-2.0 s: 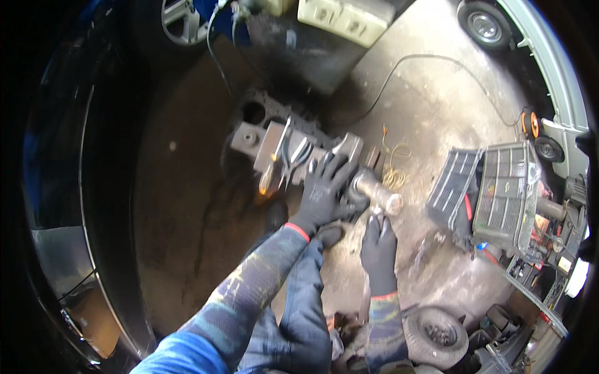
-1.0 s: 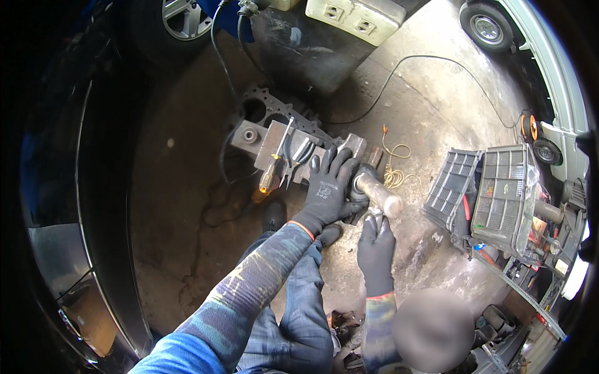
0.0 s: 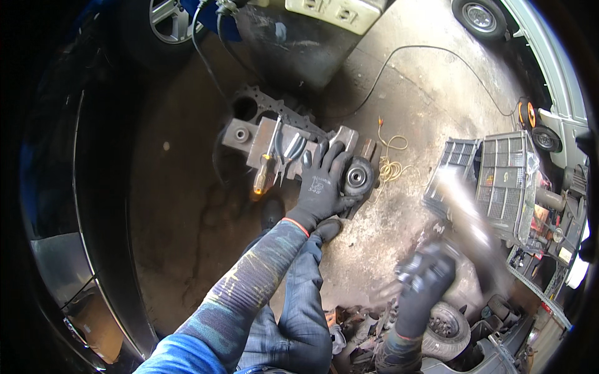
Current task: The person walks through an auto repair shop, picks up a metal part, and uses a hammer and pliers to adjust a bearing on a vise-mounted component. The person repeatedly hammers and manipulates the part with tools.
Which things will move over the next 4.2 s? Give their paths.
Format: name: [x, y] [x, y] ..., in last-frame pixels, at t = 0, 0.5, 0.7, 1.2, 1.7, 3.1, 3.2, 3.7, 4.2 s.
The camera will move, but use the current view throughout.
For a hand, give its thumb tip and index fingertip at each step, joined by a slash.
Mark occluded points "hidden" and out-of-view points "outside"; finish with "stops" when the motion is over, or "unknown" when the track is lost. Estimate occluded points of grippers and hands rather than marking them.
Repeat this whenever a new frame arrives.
metal hammer: [471, 229] [375, 195] [405, 203] [413, 207] [377, 188] [376, 182] [386, 186] [402, 188] [372, 174]
right hand: [417, 249]/[411, 245] [369, 216]/[373, 221] [389, 222]/[384, 225] [391, 229]/[386, 231] [375, 215]/[376, 220] [383, 203]/[377, 215] [392, 207]/[382, 217] [399, 217]/[393, 226] [380, 203]/[382, 216]

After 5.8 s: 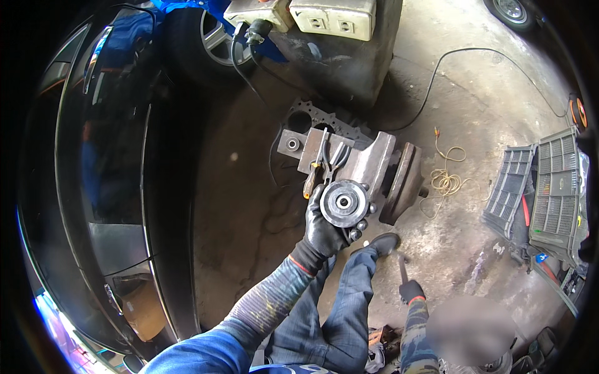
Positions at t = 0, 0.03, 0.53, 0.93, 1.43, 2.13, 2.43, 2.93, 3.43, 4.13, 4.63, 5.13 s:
metal hammer: [402, 265] [403, 258] [401, 225] stops
black pulley with bearing: [343, 202] [344, 203] [344, 208] [338, 217] [362, 225] [363, 231] [378, 210] [390, 178] stops
long steel socket: [338, 153] [338, 153] [338, 153] [338, 153] [338, 153] [338, 153] [338, 153] [338, 153] [338, 153] [340, 146] [359, 153] [380, 187]
left hand: [319, 184]/[362, 187] [318, 185]/[363, 188] [317, 193]/[356, 192] [320, 202]/[350, 204] [340, 228]/[353, 241] [350, 231]/[359, 245] [360, 214]/[361, 221] [377, 190]/[365, 175] [386, 203]/[376, 155] [338, 156]/[329, 149] [362, 164]/[361, 153] [381, 192]/[381, 176]
right hand: [401, 286]/[404, 290] [402, 281]/[406, 284] [402, 274]/[412, 269] [364, 243]/[375, 219] [377, 226]/[372, 226] [381, 221]/[369, 230] [396, 214]/[388, 214] [404, 184]/[409, 196] [419, 219]/[411, 225] [411, 249]/[407, 254] [406, 257]/[402, 262] [407, 259]/[404, 265]

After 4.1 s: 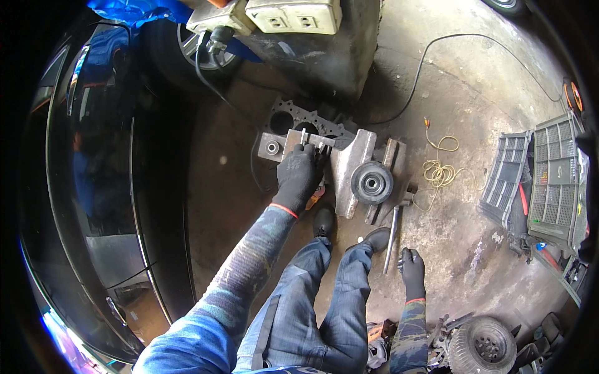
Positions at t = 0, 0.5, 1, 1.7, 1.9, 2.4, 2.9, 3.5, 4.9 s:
metal hammer: [395, 220] [395, 220] [395, 220] [395, 220] [395, 220] [396, 212] [439, 214] [400, 162] [384, 169]
long steel socket: [321, 149] [337, 158] [363, 191] [364, 194] [358, 193] [356, 197] [375, 193] [386, 191] hidden
left hand: [320, 159]/[311, 152] [341, 168]/[340, 157] [365, 196]/[364, 180] [363, 195]/[366, 181] [361, 196]/[354, 183] [360, 199]/[352, 188] [373, 199]/[371, 180] [378, 209]/[368, 180] [386, 195]/[385, 172]
right hand: [405, 248]/[401, 253] [400, 256]/[397, 261] [401, 258]/[399, 263] [398, 250]/[402, 250] [396, 236]/[406, 234] [389, 227]/[391, 232] [395, 243]/[407, 234] [391, 200]/[397, 201] [388, 206]/[395, 202]

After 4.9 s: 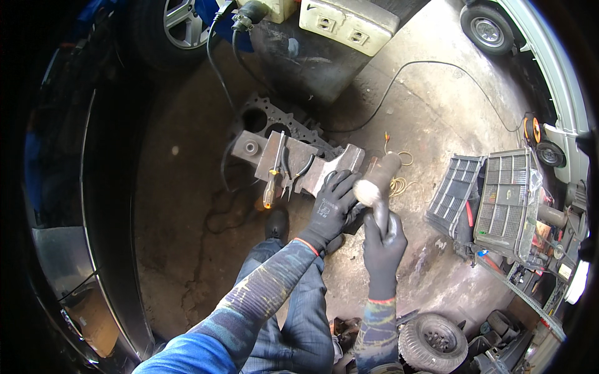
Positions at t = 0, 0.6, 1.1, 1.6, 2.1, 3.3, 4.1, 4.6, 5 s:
metal hammer: [378, 187] [442, 245] [412, 249] [388, 259] [370, 267] [377, 244] [353, 258] [368, 248] [367, 250]
long steel socket: hidden [364, 200] [352, 199] [335, 203] [355, 207] [357, 210] [257, 198] [252, 149] [262, 140]
left hand: [363, 206]/[365, 185] [363, 205]/[363, 189] [339, 206]/[342, 188] [328, 206]/[332, 195] [346, 211]/[350, 196] [347, 212]/[356, 198] [259, 197]/[256, 200] [251, 145]/[242, 143] [262, 143]/[258, 130]
right hand: [369, 218]/[374, 214] [406, 272]/[412, 255] [394, 273]/[384, 278] [373, 280]/[367, 287] [359, 286]/[354, 294] [365, 276]/[367, 270] [359, 272]/[363, 268] [384, 289]/[390, 285] [345, 309]/[351, 306]

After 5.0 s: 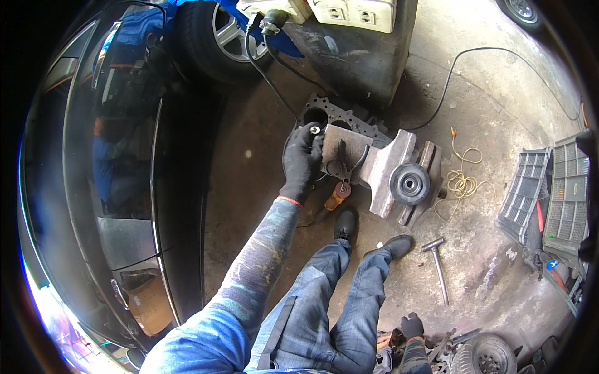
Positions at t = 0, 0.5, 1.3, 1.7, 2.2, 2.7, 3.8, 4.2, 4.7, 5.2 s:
dark-handled snap ring pliers: [347, 173] [347, 173] [347, 173] [347, 173] [346, 157] [335, 196] [409, 245] [426, 217] [410, 239] [409, 237]
metal snap ring: [335, 168] [335, 169] [336, 169] [342, 233] [292, 231] [285, 214] [406, 202] [396, 208] stops
left hand: [319, 137]/[314, 125] [330, 142]/[327, 130] [335, 173]/[338, 183] [335, 235]/[329, 238] [290, 236]/[289, 245] [283, 220]/[290, 226] [397, 209]/[403, 218] [391, 219]/[396, 225] [385, 216]/[387, 213] [386, 219]/[386, 212]
right hand: [403, 318]/[410, 316] [405, 312]/[412, 311] [402, 311]/[408, 311] [373, 269]/[377, 258] [349, 171]/[355, 159] [333, 188]/[342, 179] [415, 264]/[421, 258] [422, 248]/[415, 236] [442, 254]/[407, 259] [445, 244]/[400, 262]

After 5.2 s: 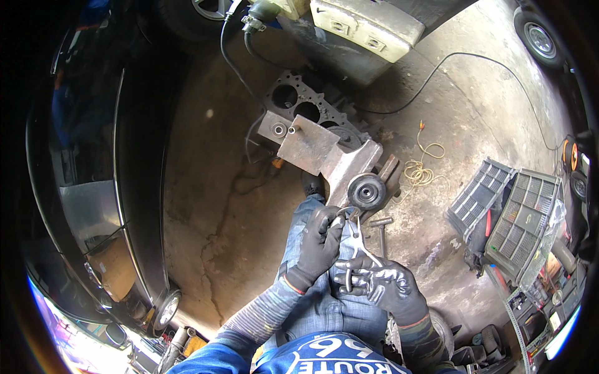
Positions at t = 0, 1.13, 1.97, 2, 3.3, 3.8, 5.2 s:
dark-handled snap ring pliers: [358, 244] [362, 241] [371, 233] [371, 233] [372, 231] [370, 229] [365, 227]
metal snap ring: [348, 214] [353, 212] [363, 198] [363, 199] [367, 194] stops
left hand: [340, 223]/[341, 216] [346, 220]/[347, 214] [354, 208]/[349, 208] [355, 206]/[350, 205] [361, 188]/[349, 166] [364, 192]/[357, 171] [359, 201]/[373, 182]
right hand: [387, 259]/[348, 262] [386, 245]/[362, 250] [384, 244]/[362, 240] [384, 244]/[363, 238] [385, 244]/[363, 246] [385, 245]/[361, 245] [382, 240]/[357, 241]

